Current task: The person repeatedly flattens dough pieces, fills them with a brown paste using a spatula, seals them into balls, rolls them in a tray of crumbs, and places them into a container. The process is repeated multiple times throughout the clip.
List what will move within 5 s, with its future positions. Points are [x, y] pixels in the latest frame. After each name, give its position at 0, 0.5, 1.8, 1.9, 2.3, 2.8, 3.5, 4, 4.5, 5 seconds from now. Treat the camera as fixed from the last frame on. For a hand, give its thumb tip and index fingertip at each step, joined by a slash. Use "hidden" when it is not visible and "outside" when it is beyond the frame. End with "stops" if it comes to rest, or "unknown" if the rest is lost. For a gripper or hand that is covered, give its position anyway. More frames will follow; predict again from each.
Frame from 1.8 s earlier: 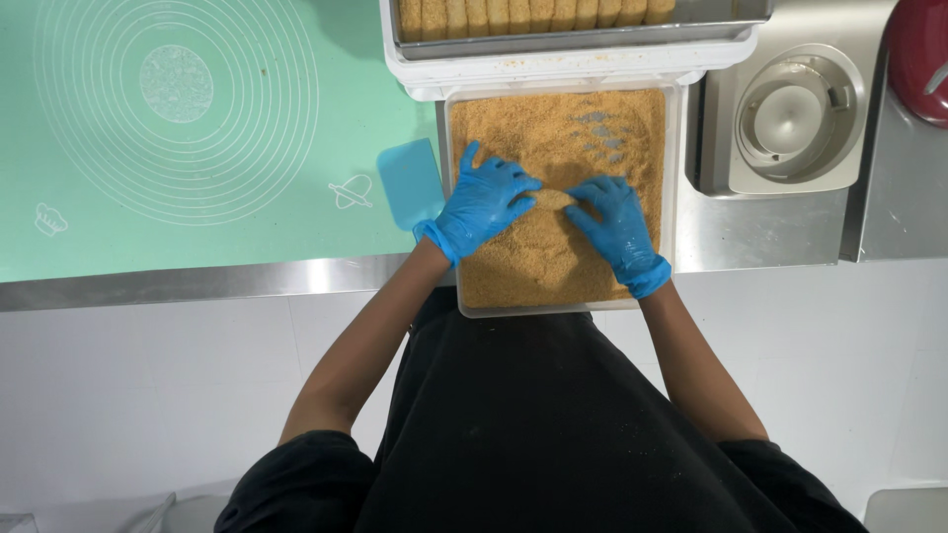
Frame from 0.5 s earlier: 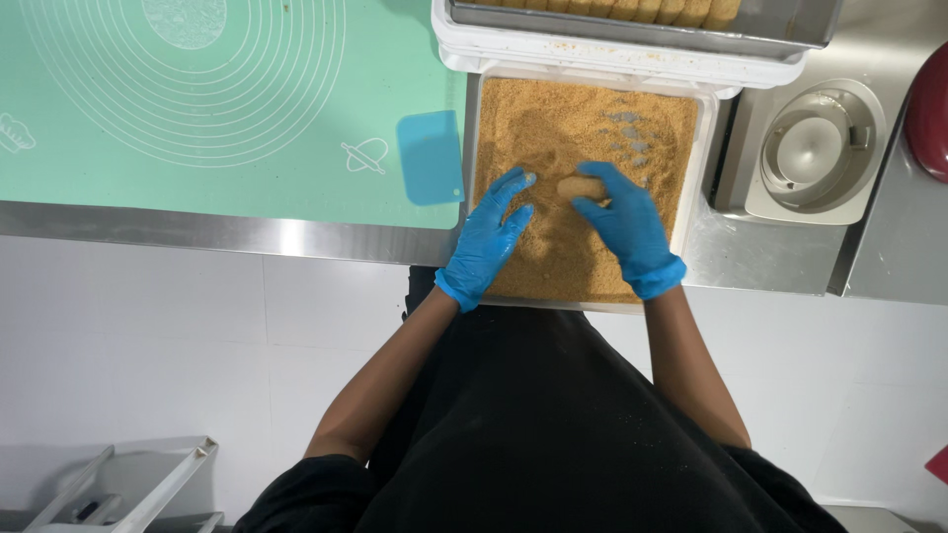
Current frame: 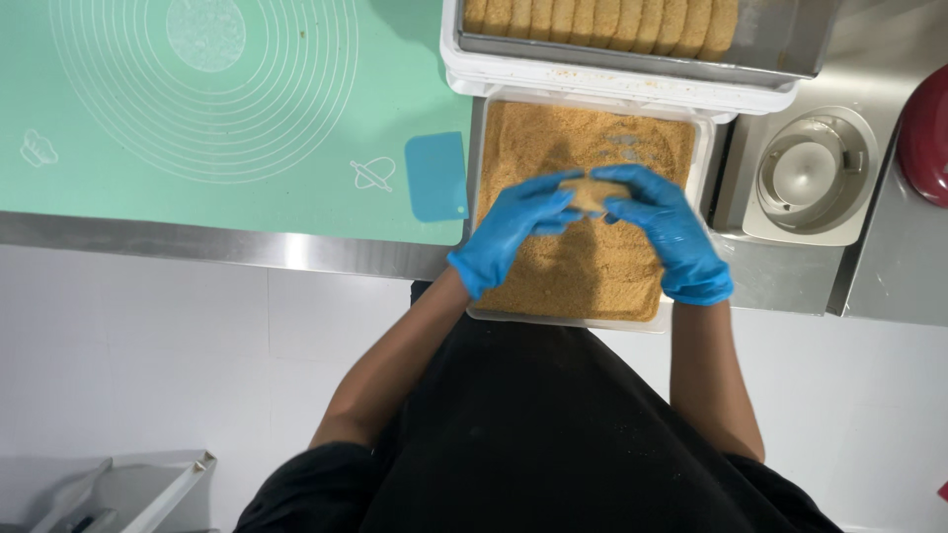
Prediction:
crumb-coated dough log: [592, 194] [794, 10] [758, 23] stops
white dough piece: hidden hidden outside outside outside [146, 16] [194, 82] [216, 54] [219, 44] outside
left hand: [565, 192]/[576, 175] outside outside outside outside [170, 37]/[203, 6] [220, 87]/[230, 71] [206, 53]/[245, 46] [206, 49]/[245, 37] outside
right hand: [605, 201]/[598, 176] [787, 50]/[811, 28] unknown

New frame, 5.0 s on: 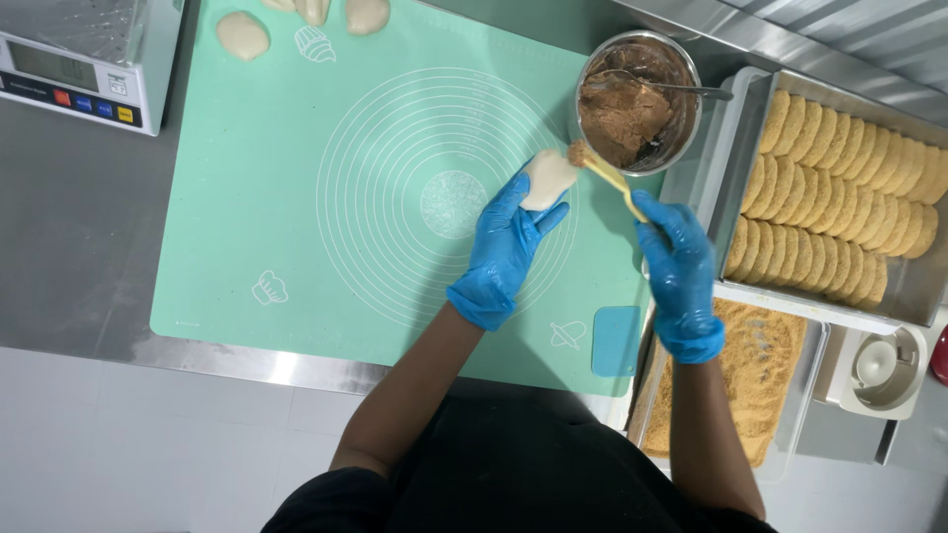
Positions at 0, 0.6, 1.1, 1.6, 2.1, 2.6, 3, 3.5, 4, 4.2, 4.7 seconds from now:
white dough piece: [547, 179] [506, 178] [469, 186] [468, 185] [510, 176] [510, 179] [527, 198] [525, 230] [530, 247] [536, 246] [516, 213]
yellow spatula: [622, 185] [666, 165] [627, 104] [622, 108] [618, 171] [589, 212] [653, 119] stops
left hand: [518, 183]/[540, 163] [490, 179]/[504, 160] [451, 186]/[466, 163] [447, 186]/[461, 167] [478, 179]/[500, 166] [473, 176]/[505, 161] [496, 191]/[532, 171] [509, 214]/[530, 196] [511, 242]/[532, 224] [502, 239]/[523, 223] [513, 227]/[510, 187]
right hand: [640, 227]/[637, 200] [686, 191]/[678, 172] [646, 108]/[656, 109] [629, 117]/[632, 108] [630, 194]/[626, 171] [612, 234]/[607, 209] [543, 214]/[578, 114] [548, 211]/[541, 176] [565, 235]/[552, 224] [581, 231]/[566, 221] [533, 261]/[525, 214]

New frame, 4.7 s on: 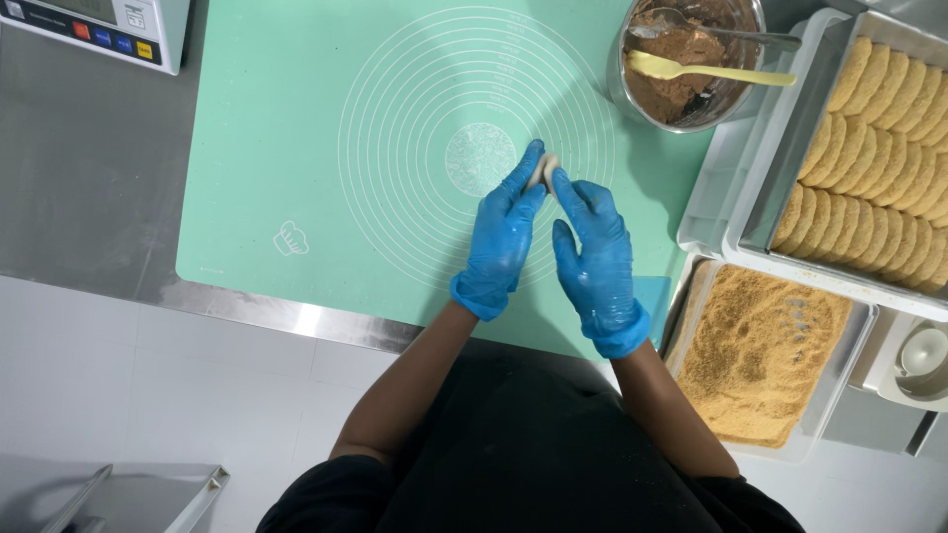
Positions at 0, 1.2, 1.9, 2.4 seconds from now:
white dough piece: [544, 173] [551, 212] [533, 244] [529, 231]
left hand: [540, 189]/[539, 146] [532, 214]/[541, 191] [524, 248]/[533, 232] [514, 227]/[508, 213]
right hand: [558, 228]/[553, 175] [550, 236]/[567, 207] [539, 253]/[542, 237] [550, 236]/[556, 232]

